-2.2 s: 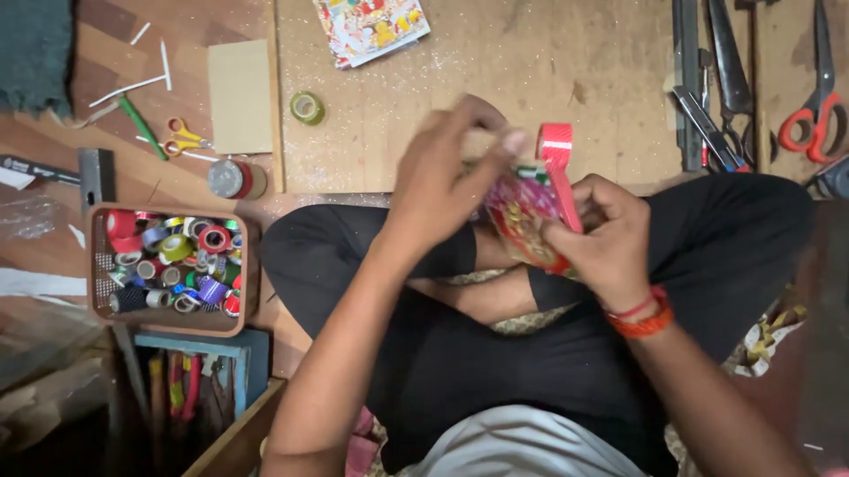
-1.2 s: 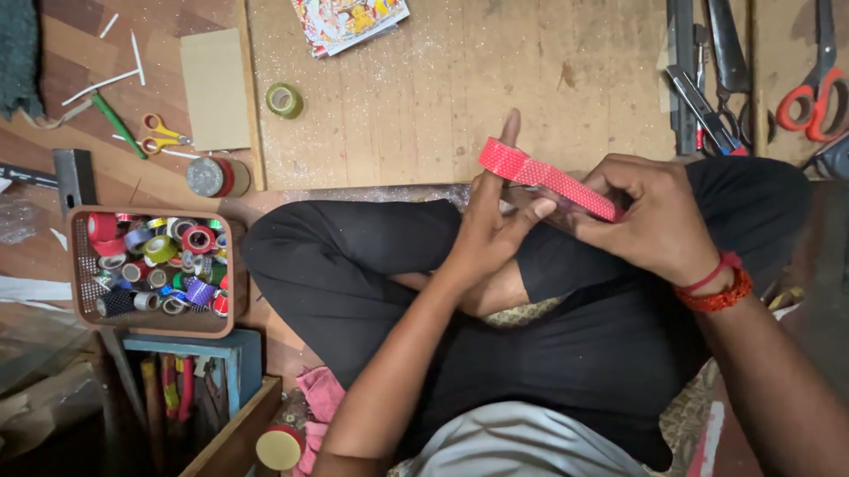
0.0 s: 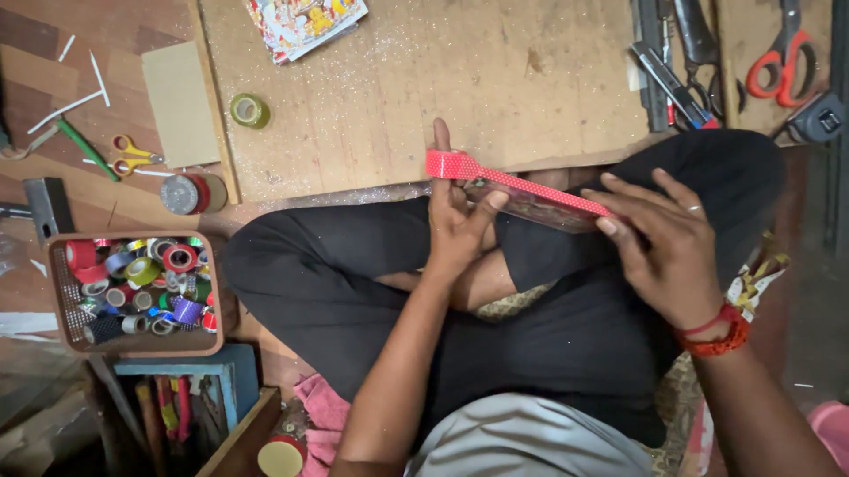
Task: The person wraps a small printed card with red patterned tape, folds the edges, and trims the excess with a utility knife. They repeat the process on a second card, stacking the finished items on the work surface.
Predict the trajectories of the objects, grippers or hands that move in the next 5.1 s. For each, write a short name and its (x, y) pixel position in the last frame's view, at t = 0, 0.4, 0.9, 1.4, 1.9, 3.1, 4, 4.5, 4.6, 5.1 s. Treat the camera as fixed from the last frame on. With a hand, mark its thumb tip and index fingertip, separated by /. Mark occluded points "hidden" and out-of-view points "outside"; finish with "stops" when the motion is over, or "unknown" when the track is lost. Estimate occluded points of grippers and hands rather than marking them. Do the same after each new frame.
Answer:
red printed deity card: (544, 208) (531, 210) (524, 229) (530, 241) (533, 238) (558, 238) (548, 233) (523, 248) (521, 248) (482, 289)
red polka-dot tape roll: (448, 164) (420, 164) (420, 178) (425, 184) (423, 184) (529, 155) (395, 157) (381, 176) (378, 177) (397, 216)
left hand: (504, 195)/(437, 131) (481, 191)/(414, 130) (470, 208)/(422, 151) (471, 215)/(430, 152) (473, 219)/(428, 153) (551, 246)/(541, 128) (473, 167)/(394, 98) (456, 184)/(379, 117) (453, 185)/(373, 114) (449, 227)/(396, 168)
right hand: (603, 217)/(593, 200) (607, 224)/(608, 206) (607, 249)/(626, 222) (623, 270)/(662, 222) (630, 269)/(715, 244) (538, 247)/(541, 212) (542, 243)/(561, 216) (520, 255)/(534, 232) (518, 256)/(530, 235) (500, 302)/(504, 268)

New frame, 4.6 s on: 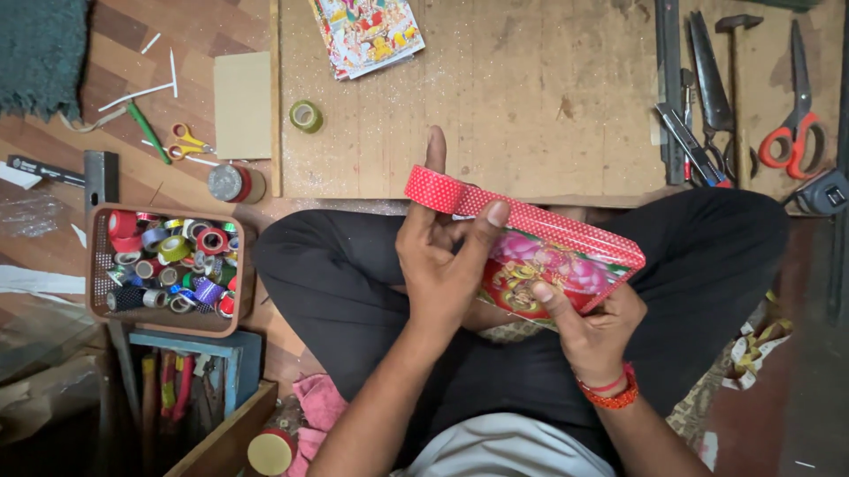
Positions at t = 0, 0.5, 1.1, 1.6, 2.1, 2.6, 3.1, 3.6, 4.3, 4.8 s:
red printed deity card: (548, 272) (503, 309) (486, 328) (486, 323) (493, 190) (492, 135) (494, 131) (524, 150) (494, 143) (539, 173)
red polka-dot tape roll: (432, 188) (436, 228) (442, 245) (430, 238) (371, 143) (393, 112) (408, 117) (433, 128) (447, 126) (469, 124)
left hand: (499, 203)/(436, 135) (482, 246)/(442, 186) (481, 265)/(448, 211) (469, 254)/(438, 204) (455, 158)/(360, 99) (456, 110)/(384, 72) (471, 113)/(397, 79) (505, 146)/(422, 93) (510, 149)/(437, 93) (538, 172)/(473, 88)
right hand: (541, 282)/(554, 265) (517, 326)/(523, 296) (553, 333)/(534, 285) (487, 275)/(477, 234) (512, 206)/(515, 193) (521, 155)/(559, 111) (522, 152)/(499, 114) (566, 155)/(581, 134) (508, 147)/(491, 118) (590, 190)/(600, 171)

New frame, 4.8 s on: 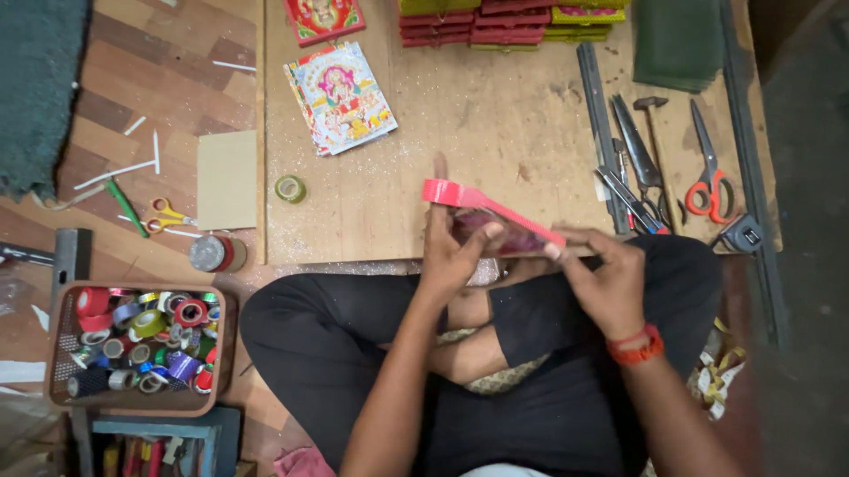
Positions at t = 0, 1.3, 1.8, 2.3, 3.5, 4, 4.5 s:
red printed deity card: (507, 231) (471, 284) (475, 285) (475, 284) (455, 289) (473, 295) (446, 289)
red polka-dot tape roll: (442, 192) (379, 228) (386, 231) (389, 231) (381, 250) (379, 258) (382, 273)
left hand: (505, 230)/(443, 162) (421, 240)/(380, 204) (427, 242)/(383, 205) (428, 235)/(380, 202) (428, 251)/(374, 220) (425, 254)/(373, 231) (409, 285)/(382, 255)
right hand: (552, 243)/(558, 227) (501, 302)/(501, 290) (530, 261)/(525, 262) (531, 286)/(504, 253) (453, 289)/(436, 248) (513, 307)/(511, 267) (443, 288)/(431, 268)

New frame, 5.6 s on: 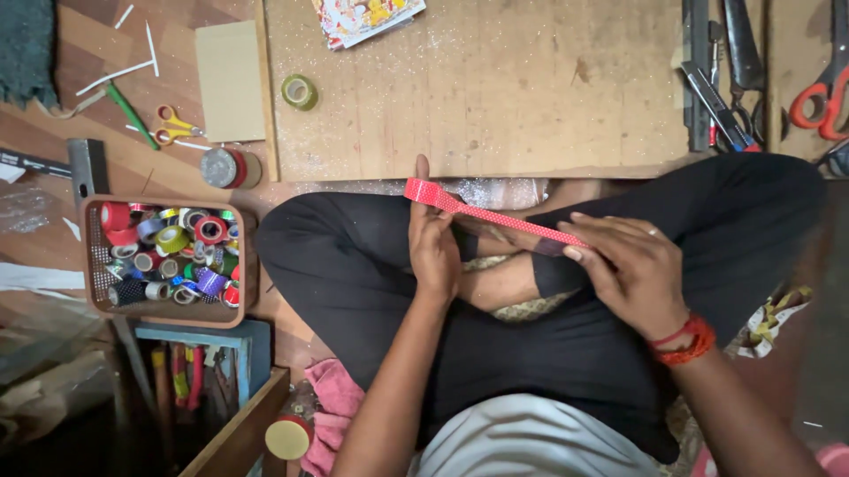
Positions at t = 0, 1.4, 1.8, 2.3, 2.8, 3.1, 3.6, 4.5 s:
red printed deity card: (520, 233) (606, 227) (610, 231) (619, 236) (642, 234) (645, 233) (654, 239) (562, 131)
red polka-dot tape roll: (422, 192) (483, 149) (492, 166) (505, 172) (541, 172) (554, 163) (567, 158) (436, 92)
left hand: (449, 219)/(423, 164) (505, 162)/(494, 124) (559, 184)/(485, 130) (574, 186)/(499, 133) (602, 176)/(529, 128) (613, 171)/(540, 123) (620, 173)/(559, 117) (521, 98)/(414, 46)
right hand: (573, 248)/(570, 229) (629, 213)/(643, 217) (644, 219)/(660, 221) (656, 225)/(674, 235) (760, 194)/(726, 195) (731, 231)/(710, 193) (648, 208)/(617, 154) (563, 136)/(607, 72)

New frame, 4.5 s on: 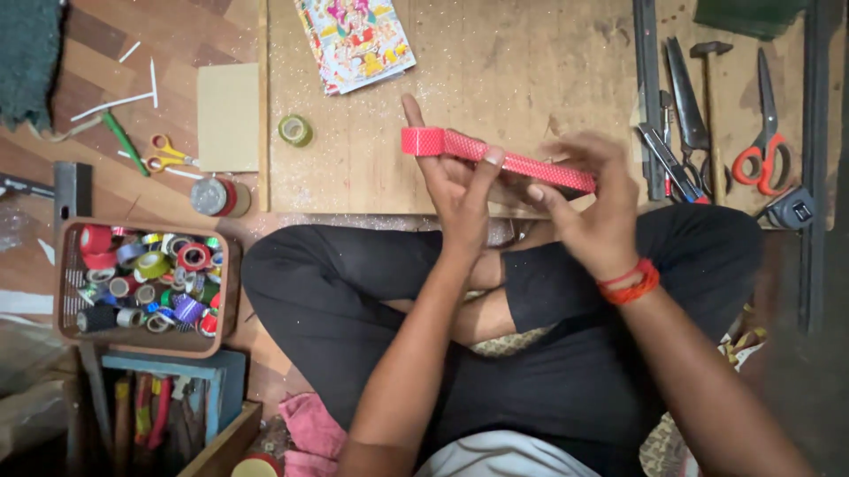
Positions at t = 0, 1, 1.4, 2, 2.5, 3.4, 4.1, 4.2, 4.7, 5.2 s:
red printed deity card: (533, 180) (541, 190) (537, 204) (532, 199) (537, 196) (536, 162) (537, 164) (537, 165) (538, 166) (542, 171)
red polka-dot tape roll: (422, 140) (421, 154) (416, 169) (417, 158) (401, 152) (422, 137) (432, 133) stops
blue and red utility knife: (670, 164) (666, 157) (663, 143) (522, 99) (510, 102) (619, 245) (586, 232) (585, 224) (570, 240) (650, 206)
left hand: (498, 150)/(403, 99) (499, 164)/(408, 117) (502, 187)/(404, 138) (514, 183)/(402, 129) (515, 183)/(422, 146) (505, 165)/(430, 114) (506, 166)/(442, 109) (506, 168)/(442, 111) (508, 168)/(442, 114) (511, 173)/(452, 116)
right hand: (535, 184)/(571, 132) (683, 174)/(697, 140) (656, 156)/(663, 131) (510, 140)/(479, 124) (520, 134)/(488, 111) (598, 227)/(607, 195) (568, 209)/(576, 179) (568, 207)/(577, 175) (552, 219)/(562, 192) (610, 177)/(625, 171)

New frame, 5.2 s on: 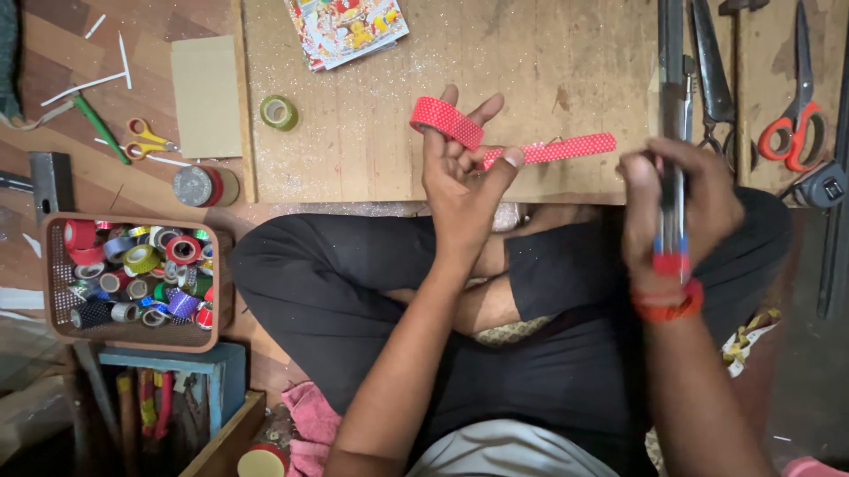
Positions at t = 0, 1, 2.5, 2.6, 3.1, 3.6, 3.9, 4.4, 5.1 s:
red printed deity card: (550, 152) (514, 171) (520, 197) (521, 197) (526, 175) (519, 166) (532, 172) (539, 195) (534, 188)
red polka-dot tape roll: (434, 117) (368, 150) stops
blue and red utility knife: (673, 192) (573, 113) stops
left hand: (516, 156)/(450, 91) (469, 193)/(495, 164) (490, 219)/(497, 203) (487, 222)/(491, 202) (499, 203)/(518, 171) (496, 163)/(510, 146) (499, 173)/(514, 157) (500, 197)/(510, 179) (497, 199)/(505, 181)
right hand: (629, 160)/(645, 152) (561, 181)/(559, 165) (545, 222)/(565, 212) (547, 221)/(573, 213) (572, 188)/(557, 174) (554, 167)/(549, 141) (548, 171)/(557, 145) (544, 209)/(542, 179) (564, 202)/(556, 183)

